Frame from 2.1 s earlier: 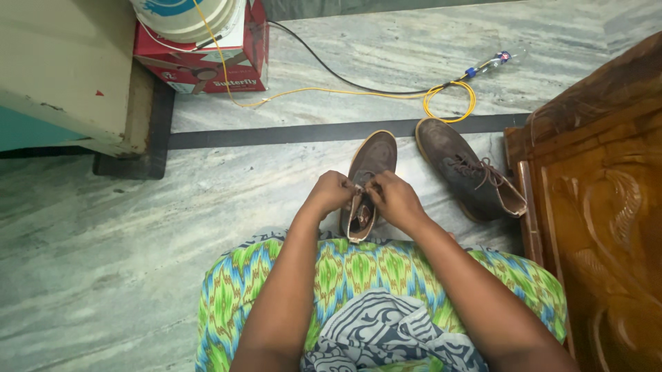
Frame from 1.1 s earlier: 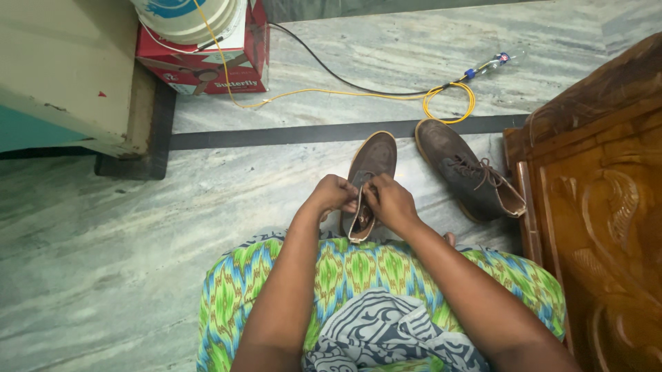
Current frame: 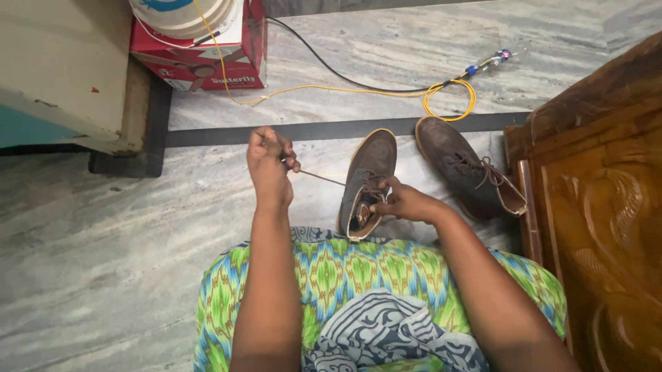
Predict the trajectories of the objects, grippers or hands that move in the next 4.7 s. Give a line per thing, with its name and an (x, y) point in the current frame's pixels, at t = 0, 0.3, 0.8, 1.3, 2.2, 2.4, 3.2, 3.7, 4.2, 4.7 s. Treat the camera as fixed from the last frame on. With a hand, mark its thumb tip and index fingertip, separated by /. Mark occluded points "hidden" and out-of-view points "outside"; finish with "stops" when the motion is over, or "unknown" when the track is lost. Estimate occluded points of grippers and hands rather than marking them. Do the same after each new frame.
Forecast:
brown leather lace-up boot: (368, 184) (366, 184) (369, 186) (372, 186) (379, 199) stops
left hand: (273, 130)/(276, 136) (265, 130)/(264, 135) (312, 139)/(313, 140) (348, 152)/(357, 153) (396, 229)/(381, 231) (398, 221)/(393, 202) (387, 182)/(390, 207) (368, 173)/(376, 183) (350, 171)/(358, 181) (379, 174)/(383, 188)
right hand: (376, 211)/(382, 189) (396, 199)/(403, 205) (412, 176)/(407, 180) (363, 204)/(358, 195) (385, 190)/(377, 182) (391, 192)/(384, 187) (395, 195)/(390, 187) (394, 187)/(391, 185) (420, 215)/(419, 219) (398, 196)/(400, 201)

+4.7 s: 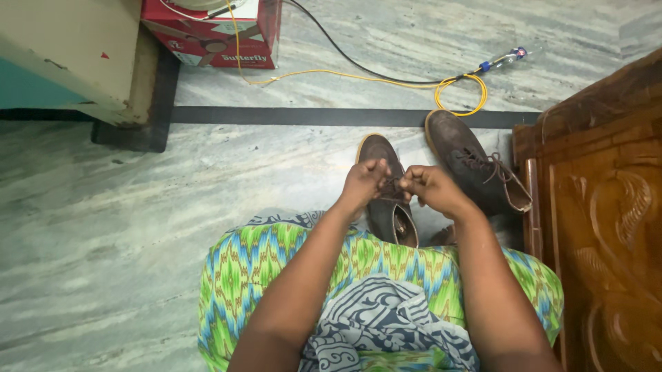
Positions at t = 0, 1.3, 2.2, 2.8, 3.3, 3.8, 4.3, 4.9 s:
left hand: (385, 162)/(388, 177) (399, 168)/(400, 161) (396, 195)/(392, 196) (386, 174)/(386, 180) (402, 182)/(391, 181) (396, 191)/(403, 198) (398, 190)/(401, 195) (395, 186)/(391, 194)
right hand: (402, 185)/(403, 190) (390, 190)/(393, 200) (403, 193)/(404, 188) (394, 190)/(399, 181) (398, 184)/(405, 179) (412, 178)/(414, 176) (417, 174)/(423, 173) (402, 189)/(402, 186)

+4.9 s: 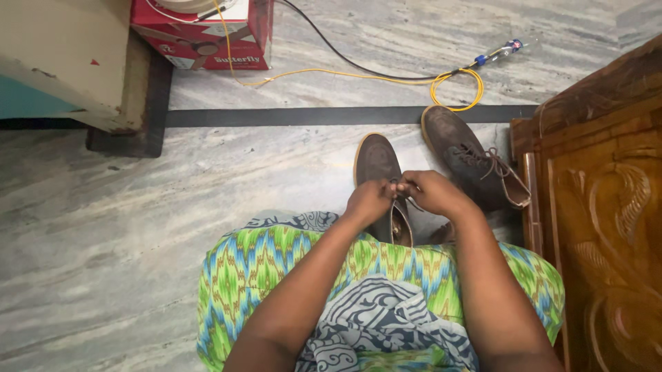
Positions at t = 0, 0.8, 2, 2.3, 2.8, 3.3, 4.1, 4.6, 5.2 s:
left hand: (393, 185)/(390, 194) (397, 194)/(392, 198) (391, 191)/(389, 189) (392, 193)/(392, 195) (393, 198)/(391, 201) (394, 202)/(393, 202) (397, 200)/(396, 191) stops
right hand: (400, 188)/(400, 185) (411, 202)/(416, 206) (415, 173)/(411, 179) (408, 176)/(406, 183) (405, 203)/(399, 200) (405, 201)/(404, 199) stops

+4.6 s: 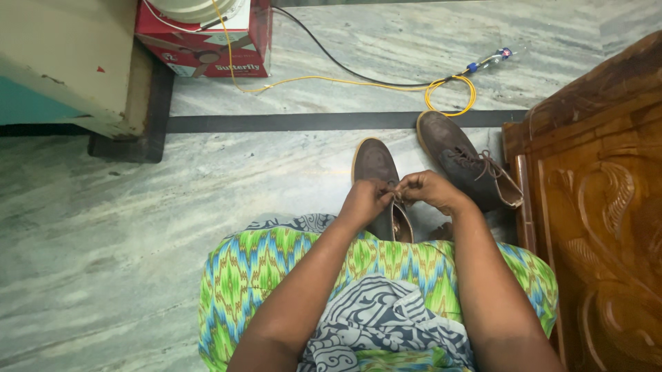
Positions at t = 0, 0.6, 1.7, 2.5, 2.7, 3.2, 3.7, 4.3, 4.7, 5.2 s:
left hand: (391, 197)/(391, 190) (390, 197)/(390, 193) (389, 199)/(388, 195) (385, 184)/(391, 182) (399, 210)/(403, 206) (378, 197)/(386, 191) (393, 197)/(392, 188) (390, 198)/(394, 191) (382, 198)/(390, 191) (392, 198)/(390, 193)

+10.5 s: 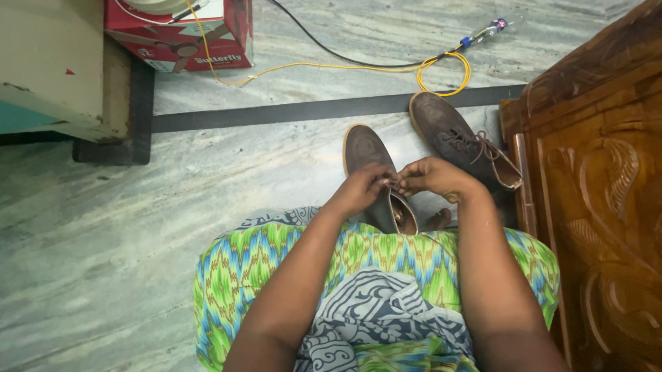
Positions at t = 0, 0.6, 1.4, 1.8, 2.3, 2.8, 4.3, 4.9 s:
left hand: (386, 183)/(392, 176) (373, 186)/(389, 171) (371, 179)/(376, 168) (381, 185)/(383, 176) (379, 184)/(388, 176) (379, 191)/(375, 185) (364, 179)/(371, 169) (385, 181)/(374, 170)

